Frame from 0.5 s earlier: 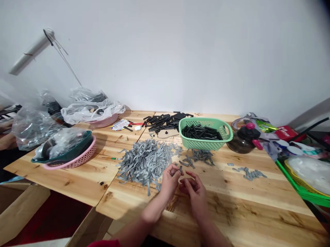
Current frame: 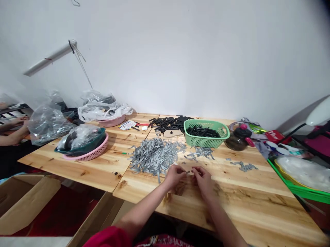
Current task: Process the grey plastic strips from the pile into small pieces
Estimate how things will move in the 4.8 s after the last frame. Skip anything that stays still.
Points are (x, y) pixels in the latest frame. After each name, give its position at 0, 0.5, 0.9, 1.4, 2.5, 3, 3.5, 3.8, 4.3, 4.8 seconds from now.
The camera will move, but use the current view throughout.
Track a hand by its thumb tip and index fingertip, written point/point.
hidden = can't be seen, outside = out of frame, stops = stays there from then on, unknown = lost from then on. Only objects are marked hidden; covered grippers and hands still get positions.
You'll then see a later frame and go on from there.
small grey strip: (188, 172) (182, 166) (185, 156) (190, 154) stops
left hand: (187, 173)/(186, 173) (178, 152)/(186, 159) (185, 148)/(190, 155) (190, 153)/(188, 156) (192, 157)/(190, 159) (191, 157)/(191, 159) (191, 156)/(190, 160) (191, 156)/(189, 160) (190, 155)/(189, 157) (191, 156)/(189, 156)

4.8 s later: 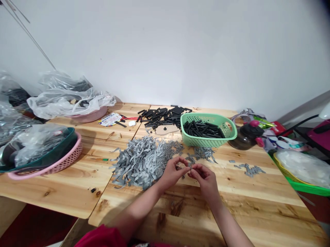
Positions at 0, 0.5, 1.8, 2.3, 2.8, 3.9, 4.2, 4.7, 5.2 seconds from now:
left hand: (192, 168)/(189, 166) (186, 162)/(185, 164) unknown
right hand: (191, 170)/(192, 169) (192, 169)/(192, 168) (187, 171)/(184, 170) (193, 171)/(192, 169) (192, 171)/(188, 168) (194, 169)/(196, 171) (192, 169)/(192, 167) (194, 169)/(194, 167) (193, 171)/(192, 170)

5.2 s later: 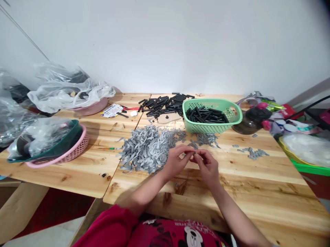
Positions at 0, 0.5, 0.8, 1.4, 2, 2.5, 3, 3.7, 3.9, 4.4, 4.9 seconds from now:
small grey strip: (194, 153) (192, 156) (193, 158) (221, 145) hidden hidden hidden hidden hidden hidden hidden
small grey strip: hidden hidden hidden hidden (202, 147) (196, 149) (188, 150) (198, 136) stops
left hand: (193, 154)/(195, 152) (192, 157)/(192, 158) (193, 159)/(192, 159) (192, 153)/(191, 153) (188, 151)/(189, 150) (188, 140)/(195, 145) (183, 150)/(186, 150) (198, 132)/(195, 134) (200, 134)/(197, 136) (200, 137)/(196, 139) (199, 134)/(197, 136)
right hand: (195, 155)/(195, 154) (193, 158)/(193, 158) (194, 158)/(195, 159) (220, 146)/(220, 147) (203, 147)/(202, 145) (194, 151)/(192, 148) (188, 155)/(189, 150) (202, 138)/(198, 134) (203, 137)/(198, 134) (210, 133)/(203, 127) (201, 137)/(201, 135)

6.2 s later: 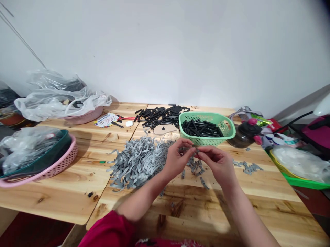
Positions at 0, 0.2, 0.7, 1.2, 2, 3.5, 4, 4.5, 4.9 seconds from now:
small grey strip: (196, 150) (199, 150) (199, 151) (197, 155) (198, 155) (198, 157) (199, 154) (200, 159) (203, 163)
left hand: (196, 149)/(194, 148) (198, 153)/(198, 152) (199, 156)/(198, 156) (201, 155)/(195, 157) (199, 155)/(196, 158) (202, 158)/(195, 160) (199, 156)/(197, 155) (203, 160)/(197, 160) (206, 164)/(199, 160)
right hand: (198, 154)/(197, 150) (200, 154)/(199, 150) (201, 155)/(200, 151) (198, 155)/(198, 157) (198, 157)/(198, 156) (198, 160)/(198, 157) (200, 158)/(200, 155) (201, 160)/(201, 159) (205, 162)/(203, 163)

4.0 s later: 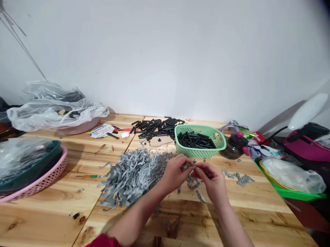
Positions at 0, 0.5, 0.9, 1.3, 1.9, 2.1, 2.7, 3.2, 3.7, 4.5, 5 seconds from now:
small grey strip: (195, 165) (196, 170) (199, 174) (197, 169) (197, 170) (211, 172) hidden hidden hidden hidden hidden
small grey strip: hidden hidden hidden hidden hidden hidden (204, 162) (194, 164) (195, 166) (197, 169) (197, 169)
left hand: (195, 167)/(193, 166) (199, 171)/(193, 171) (201, 174)/(195, 171) (199, 170)/(193, 171) (200, 170)/(197, 171) (187, 158)/(187, 161) (183, 156)/(183, 165) (193, 161)/(192, 171) (194, 166)/(192, 167) (197, 168)/(195, 171) (198, 169)/(196, 172)
right hand: (196, 169)/(195, 166) (196, 171)/(196, 169) (200, 172)/(199, 173) (195, 170)/(195, 169) (197, 173)/(198, 172) (213, 173)/(213, 173) (205, 163)/(205, 164) (197, 172)/(196, 173) (196, 170)/(196, 169) stops

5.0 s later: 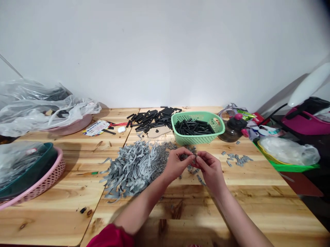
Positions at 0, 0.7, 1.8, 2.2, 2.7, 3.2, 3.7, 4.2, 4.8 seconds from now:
small grey strip: hidden hidden hidden hidden hidden hidden (182, 151) (190, 155) (194, 156)
left hand: (196, 156)/(194, 159) (196, 154)/(193, 158) (192, 160)/(192, 160) (192, 150)/(192, 153) (175, 151)/(175, 148) (174, 148)/(175, 147) (175, 146)/(181, 152) (182, 150)/(187, 153) (192, 156)/(192, 156)
right hand: (197, 158)/(196, 156) (197, 158)/(197, 156) (194, 161)/(196, 158) (201, 156)/(204, 155) (197, 154)/(199, 151) (179, 148)/(188, 147) (183, 151)/(184, 153) (191, 154)/(190, 152) (195, 158)/(195, 158)

